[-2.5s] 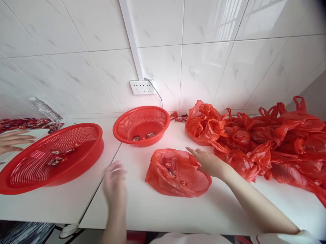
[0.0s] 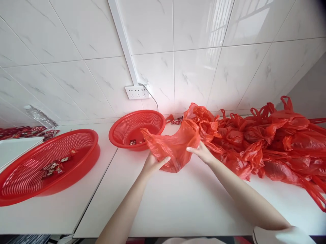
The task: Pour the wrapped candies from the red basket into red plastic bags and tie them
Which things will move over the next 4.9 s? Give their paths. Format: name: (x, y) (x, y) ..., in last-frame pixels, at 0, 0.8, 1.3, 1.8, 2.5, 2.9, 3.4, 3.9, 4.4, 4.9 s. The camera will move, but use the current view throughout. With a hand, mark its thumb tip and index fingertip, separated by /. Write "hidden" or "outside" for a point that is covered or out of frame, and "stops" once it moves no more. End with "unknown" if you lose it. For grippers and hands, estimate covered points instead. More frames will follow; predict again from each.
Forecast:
red plastic bag: (173, 149) (170, 143) (169, 150) (161, 156) (165, 151) (166, 146) (169, 152) (169, 149) (169, 145) (170, 150)
left hand: (169, 157)/(165, 146) (158, 134)/(158, 136) (177, 158)/(181, 144) (162, 134)/(173, 142) (161, 132)/(170, 131) (156, 128)/(163, 121) (165, 133)/(175, 132) (155, 130)/(163, 127) (164, 133)/(167, 135) (164, 132)/(164, 140)
right hand: (187, 149)/(187, 132) (179, 126)/(174, 129) (170, 142)/(169, 141) (177, 136)/(174, 133) (186, 126)/(190, 131) (179, 137)/(182, 140) (176, 144)/(166, 134) (175, 143)/(170, 134) (168, 147)/(166, 134) (178, 127)/(177, 133)

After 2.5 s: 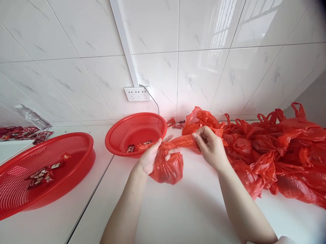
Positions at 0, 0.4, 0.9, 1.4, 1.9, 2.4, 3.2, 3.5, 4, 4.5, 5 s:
red plastic bag: (168, 163) (170, 157) (174, 165) (173, 162) (173, 157) (174, 162) (167, 174) (165, 166) (164, 163) (167, 159) (170, 160)
left hand: (163, 139)/(173, 139) (158, 136)/(166, 128) (168, 143)/(180, 141) (158, 139)/(165, 134) (167, 141)/(169, 143) (167, 141)/(167, 150) (173, 152)/(178, 158) (166, 146)/(175, 146) (165, 142)/(170, 136) (163, 144)/(170, 143) (169, 146)/(176, 151)
right hand: (193, 135)/(197, 141) (184, 146)/(187, 150) (181, 156)/(170, 144) (180, 154)/(174, 143) (172, 160)/(169, 143) (183, 135)/(181, 142) (182, 147)/(185, 151) (178, 154)/(187, 161) (180, 156)/(190, 165) (182, 152)/(180, 149) (178, 152)/(172, 143)

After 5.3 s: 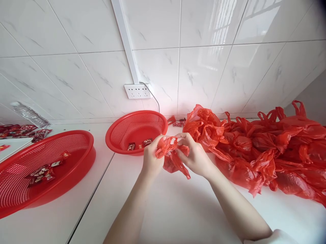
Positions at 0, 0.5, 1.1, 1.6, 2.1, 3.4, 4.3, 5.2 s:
red plastic bag: (172, 156) (173, 161) (175, 162) (176, 147) (181, 168) hidden hidden hidden
bundle of empty red plastic bags: (203, 126) (203, 126) (203, 126) (203, 126) (203, 126) (199, 128) (193, 142) (204, 123)
left hand: (168, 145)/(173, 141) (171, 150)/(172, 142) (166, 140)/(163, 155) (153, 135)/(150, 150) (162, 142)/(161, 144) (162, 143)/(162, 143) (178, 153)/(178, 146) (176, 145)/(171, 131)
right hand: (179, 150)/(175, 139) (175, 148)/(169, 144) (190, 132)/(191, 139) (203, 134)/(215, 140) (178, 164)/(179, 156) (197, 140)/(198, 135) (184, 152)/(179, 144) (191, 141)/(189, 132)

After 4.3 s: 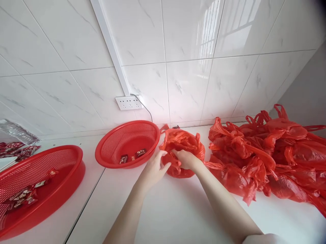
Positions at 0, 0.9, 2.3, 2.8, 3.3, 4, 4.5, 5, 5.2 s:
small round red basket: (128, 144) (128, 144) (128, 144) (128, 144) (128, 144) (128, 144) (128, 146) (138, 132) (153, 133)
red plastic bag: (178, 150) (174, 153) (163, 177) (164, 183) (172, 176) (166, 188) (162, 188) (157, 195) (157, 195)
bundle of empty red plastic bags: (185, 151) (189, 137) stops
handful of wrapped candies: (132, 157) (132, 157) (132, 157) (132, 157) (132, 157) (132, 157) (132, 157) (135, 153) (149, 156)
left hand: (169, 164)/(169, 156) (164, 157)/(159, 143) (141, 156)/(144, 147) unknown
right hand: (176, 162)/(171, 154) (176, 152)/(175, 143) (185, 158)/(185, 162) (193, 186)/(197, 188) (174, 176)/(173, 175) (181, 192)/(175, 175) (172, 181)/(168, 171) (169, 165)/(165, 161) (161, 165)/(158, 149)

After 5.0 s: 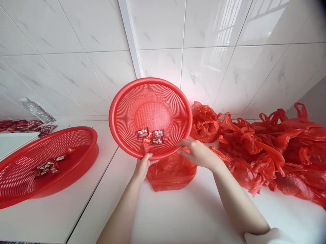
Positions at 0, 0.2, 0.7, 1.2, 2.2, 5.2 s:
small round red basket: (151, 118) (165, 120) (168, 121) (162, 119) (151, 110) (144, 129)
handful of wrapped candies: (150, 136) (162, 141) (167, 158) (172, 155) (172, 174) hidden
left hand: (153, 153)/(152, 148) (160, 156)/(158, 148) (159, 156)/(160, 150) (156, 154)/(156, 151) (152, 151)/(153, 149) unknown
right hand: (180, 151)/(175, 147) (171, 150)/(169, 136) (166, 167)/(158, 154) (171, 159)/(162, 155) (178, 144)/(179, 136) (139, 179)/(132, 170)

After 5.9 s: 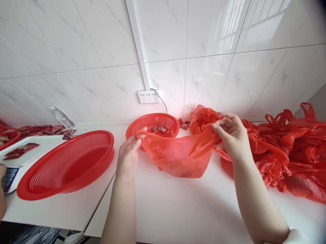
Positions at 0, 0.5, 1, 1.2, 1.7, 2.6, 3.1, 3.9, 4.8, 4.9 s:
red plastic bag: (179, 155) (181, 151) (183, 171) (183, 163) (181, 159) (176, 157) (181, 157) (190, 147) (197, 162) (201, 161)
left hand: (140, 140)/(144, 136) (155, 136)/(151, 117) (196, 159)/(194, 160) (179, 140)/(182, 148) (176, 136)/(187, 137) (169, 131)/(172, 128) (174, 136)/(179, 125) (162, 140)/(161, 152) (162, 148)/(159, 144) (162, 149)/(159, 144)
right hand: (214, 125)/(217, 114) (216, 119)/(223, 106) (182, 164)/(171, 160) (186, 144)/(176, 137) (190, 131)/(192, 128) (180, 151)/(175, 135) (180, 137)/(180, 138) (214, 124)/(217, 132) (200, 156)/(198, 155) (205, 154)/(201, 153)

